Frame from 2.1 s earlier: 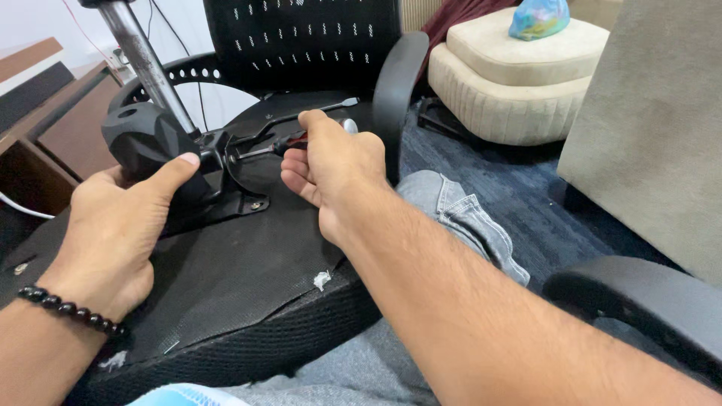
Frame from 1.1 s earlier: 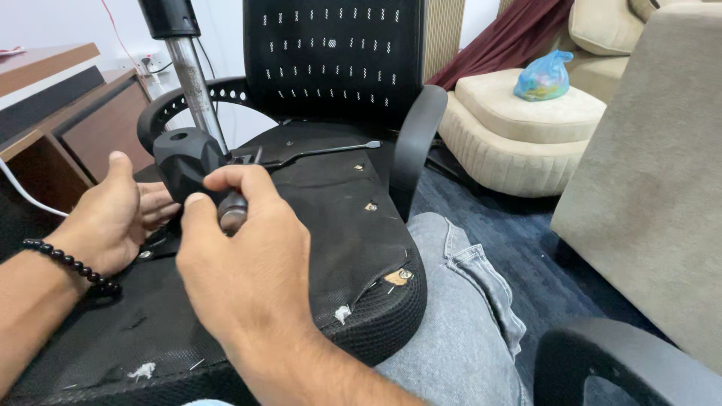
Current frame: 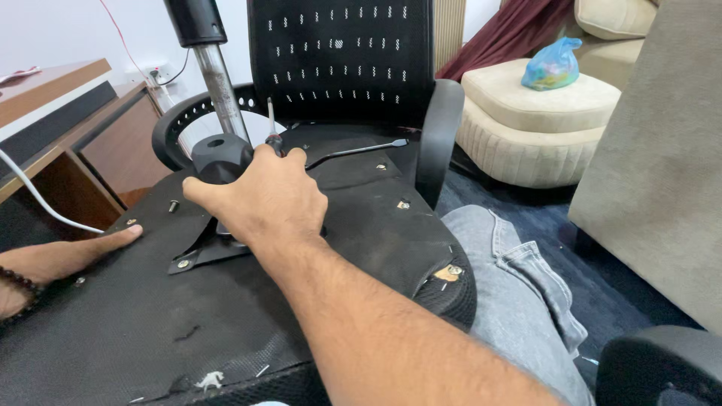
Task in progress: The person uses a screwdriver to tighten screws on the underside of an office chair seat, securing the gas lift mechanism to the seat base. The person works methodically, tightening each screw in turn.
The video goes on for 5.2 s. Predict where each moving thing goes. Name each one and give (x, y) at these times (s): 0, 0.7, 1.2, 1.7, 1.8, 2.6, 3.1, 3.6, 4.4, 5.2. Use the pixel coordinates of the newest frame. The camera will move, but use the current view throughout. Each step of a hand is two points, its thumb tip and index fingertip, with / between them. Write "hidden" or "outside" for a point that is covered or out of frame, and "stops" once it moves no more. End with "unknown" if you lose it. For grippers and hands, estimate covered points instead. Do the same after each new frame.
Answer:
red and black screwdriver: (275, 144) (336, 128) (339, 137) (343, 141) (349, 135) (322, 113) (354, 149) (360, 160) (379, 131) (292, 248)
black chair seat with gas lift: (248, 231) (299, 236) (300, 228) (298, 237) (299, 234) (280, 235) (277, 229) (284, 221) (295, 212) (304, 210)
left hand: (135, 233)/(122, 279) (151, 267)/(153, 297) (150, 262)/(159, 280) (151, 274)/(155, 294) (153, 267)/(158, 283) (165, 323)/(165, 346) (117, 230)/(128, 256) (183, 205)/(145, 214) (158, 243)/(122, 285) (237, 208)/(206, 186)
right hand: (192, 192)/(263, 166) (271, 164)/(316, 170) (261, 160)/(342, 136) (260, 166)/(348, 140) (260, 157)/(342, 150) (273, 158)/(296, 141) (284, 157)/(338, 155) (275, 176)/(340, 172) (315, 174)/(358, 149) (293, 284)/(317, 269)

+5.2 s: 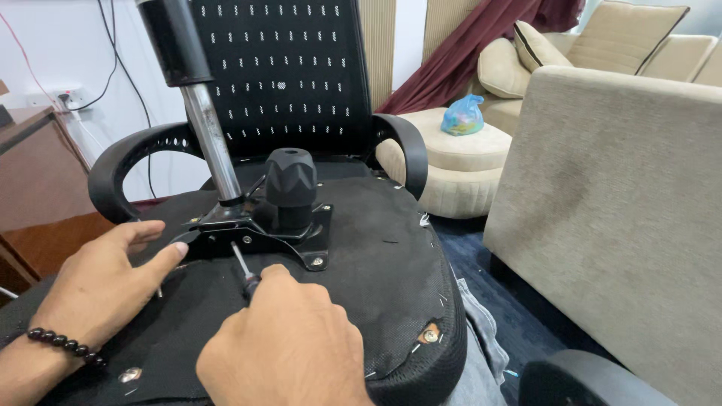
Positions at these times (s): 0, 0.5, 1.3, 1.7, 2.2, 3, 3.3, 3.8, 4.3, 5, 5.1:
red and black screwdriver: (253, 286) (257, 276) (244, 294) (250, 295) (241, 278) (237, 287) (244, 281) (251, 293) (249, 289) (264, 286) (254, 294)
left hand: (184, 250)/(146, 228) (251, 264)/(240, 259) (234, 277)/(243, 232) (246, 256)/(241, 237) (244, 256)/(239, 249) (239, 253)/(245, 250) (244, 249)/(261, 250) (257, 253)/(271, 267) (256, 260)/(251, 250) (245, 253)/(249, 295) (248, 255)/(254, 285)
right hand: (256, 321)/(276, 305) (245, 311)/(270, 300) (246, 251)/(219, 257) (248, 245)/(207, 278) (217, 286)/(205, 294) (212, 295)/(228, 324) (242, 289)/(232, 315) (205, 342)/(272, 289) (230, 302)/(287, 302) (238, 289)/(277, 331) (226, 305)/(280, 308)

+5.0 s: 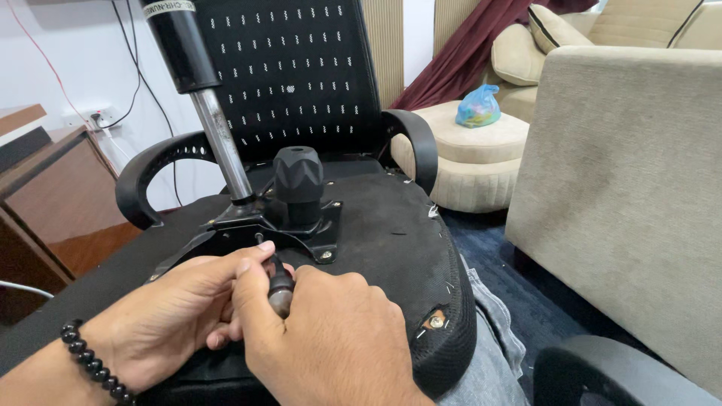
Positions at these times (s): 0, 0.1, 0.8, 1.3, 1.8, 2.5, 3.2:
red and black screwdriver: (278, 282) (269, 289) (234, 292) (228, 305) (232, 291) (248, 290) (241, 293)
left hand: (258, 250)/(265, 291) (262, 252)/(270, 282) (243, 249)/(260, 273) (244, 253)/(254, 282) (235, 248)/(235, 281) (240, 250)/(261, 277) (237, 245)/(257, 267)
right hand: (250, 284)/(292, 324) (239, 299)/(293, 302) (189, 371)/(193, 301) (183, 369)/(223, 296) (182, 359)/(264, 323) (191, 342)/(268, 310) (181, 349)/(256, 311)

